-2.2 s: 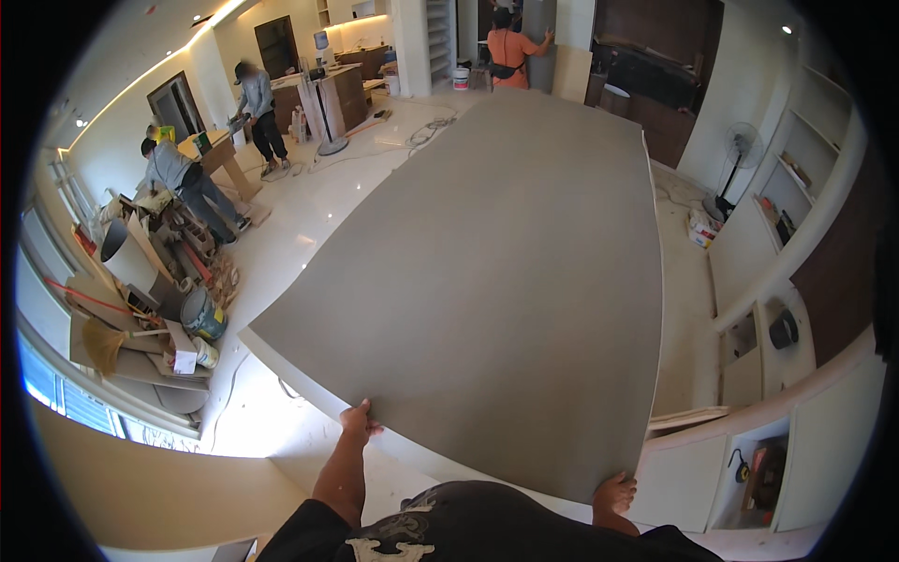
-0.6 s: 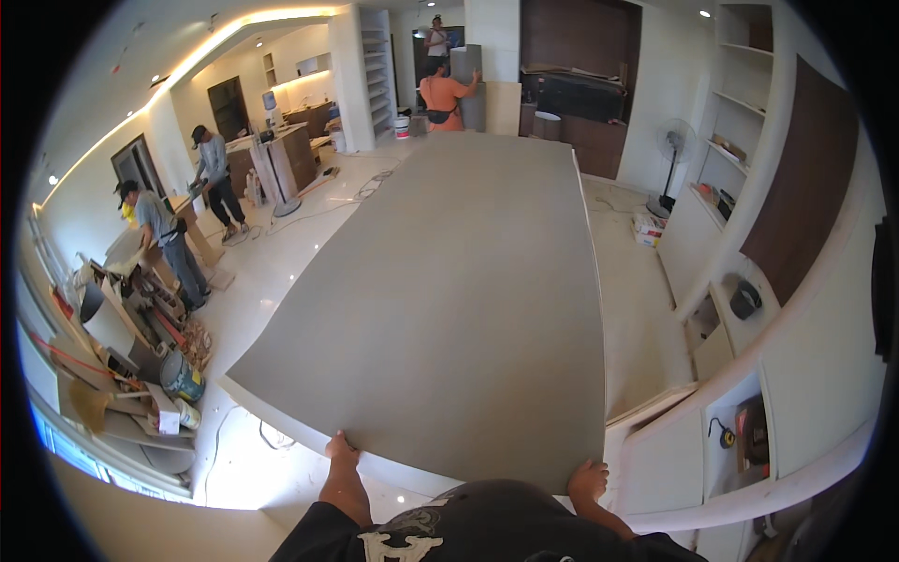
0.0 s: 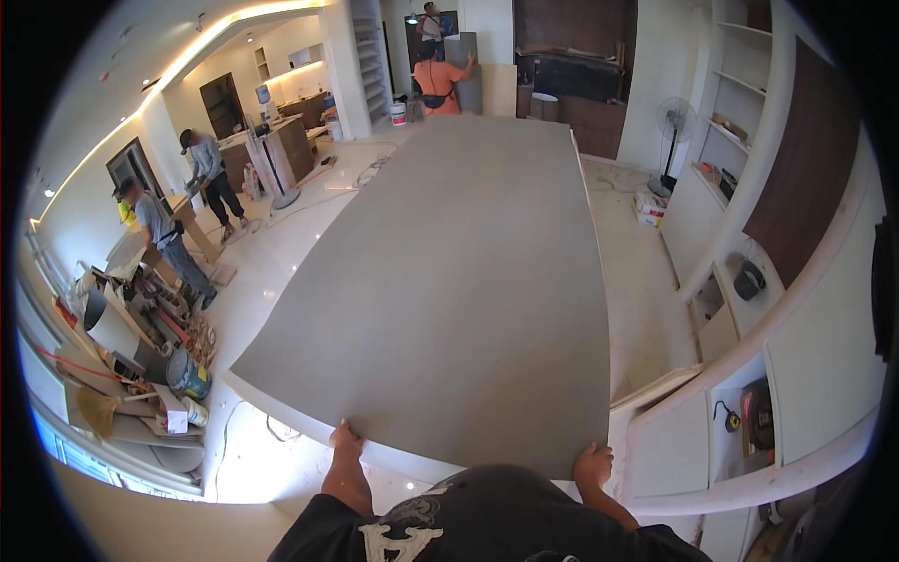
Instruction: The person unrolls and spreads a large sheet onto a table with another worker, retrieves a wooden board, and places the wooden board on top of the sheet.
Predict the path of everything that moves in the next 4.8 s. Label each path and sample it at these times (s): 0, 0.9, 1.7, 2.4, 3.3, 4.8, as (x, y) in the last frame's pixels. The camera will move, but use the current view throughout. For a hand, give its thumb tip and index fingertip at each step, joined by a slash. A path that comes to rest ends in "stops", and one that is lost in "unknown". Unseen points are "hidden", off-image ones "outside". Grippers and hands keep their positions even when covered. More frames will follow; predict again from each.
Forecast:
large gray laminate sheet: (464, 274) (471, 270) (471, 269) (471, 271) (418, 289) (468, 266)

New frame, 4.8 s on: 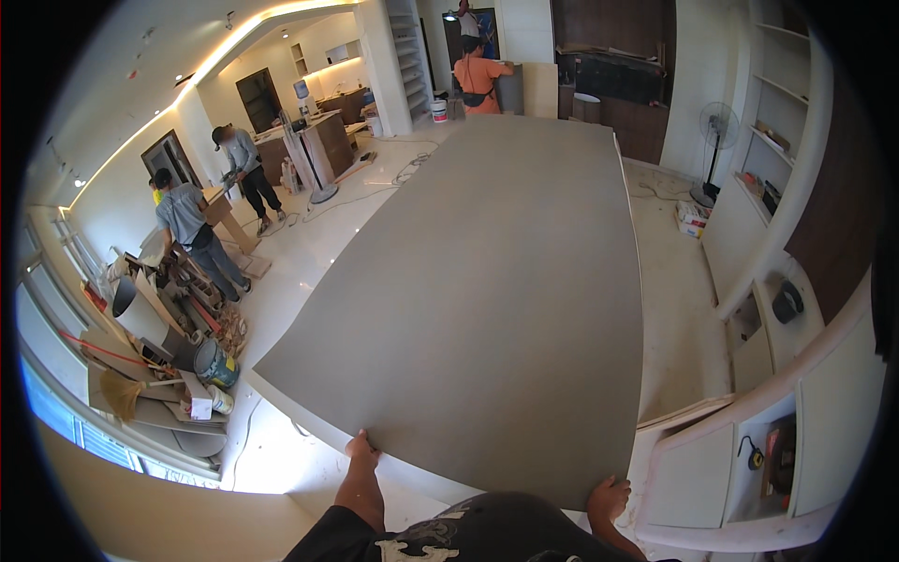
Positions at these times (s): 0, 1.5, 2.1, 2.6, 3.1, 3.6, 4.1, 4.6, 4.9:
large gray laminate sheet: (494, 288) (505, 279) (508, 265) (516, 263) (503, 210) stops
left hand: (362, 425)/(363, 428) (356, 422)/(362, 422) (386, 415)/(368, 405) (379, 392)/(386, 399) (372, 430)/(354, 423) (374, 432)/(355, 424) unknown

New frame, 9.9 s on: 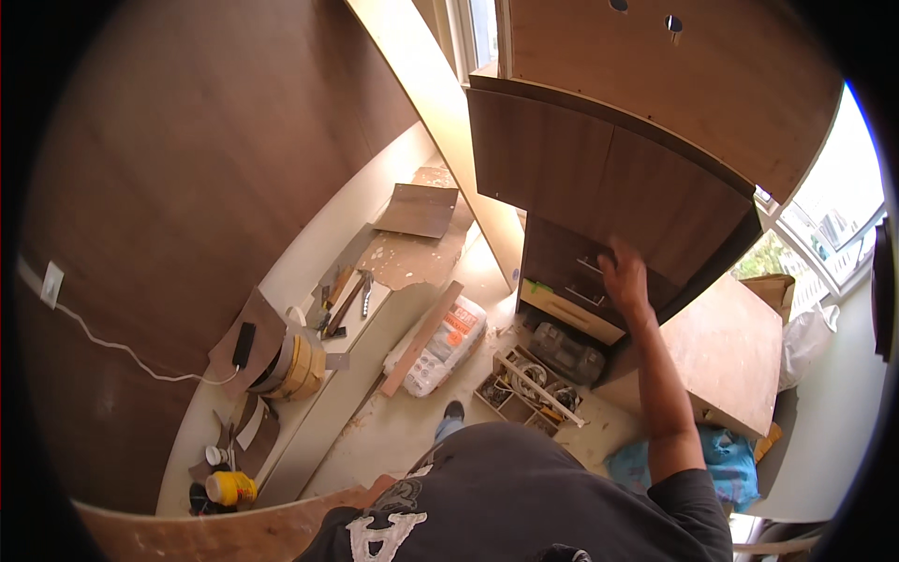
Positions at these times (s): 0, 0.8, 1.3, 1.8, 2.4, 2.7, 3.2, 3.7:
long light wooden board: (428, 84) (428, 84) (428, 100) (397, 108) (358, 122) (343, 141) (370, 118) (365, 127)
left hand: (410, 475)/(405, 481) (396, 146)/(397, 145) (418, 66)/(404, 71) (391, 98)/(387, 97) (370, 142)/(362, 137) (361, 165)/(353, 161) (359, 125)/(356, 128) (364, 155)/(361, 155)
right hand: (602, 257)/(612, 237) (563, 96)/(576, 63) (557, 94)/(571, 62) (561, 94)/(575, 64) (560, 92)/(574, 65) (557, 89)/(571, 62) (561, 229)/(579, 200) (517, 315)/(536, 304)

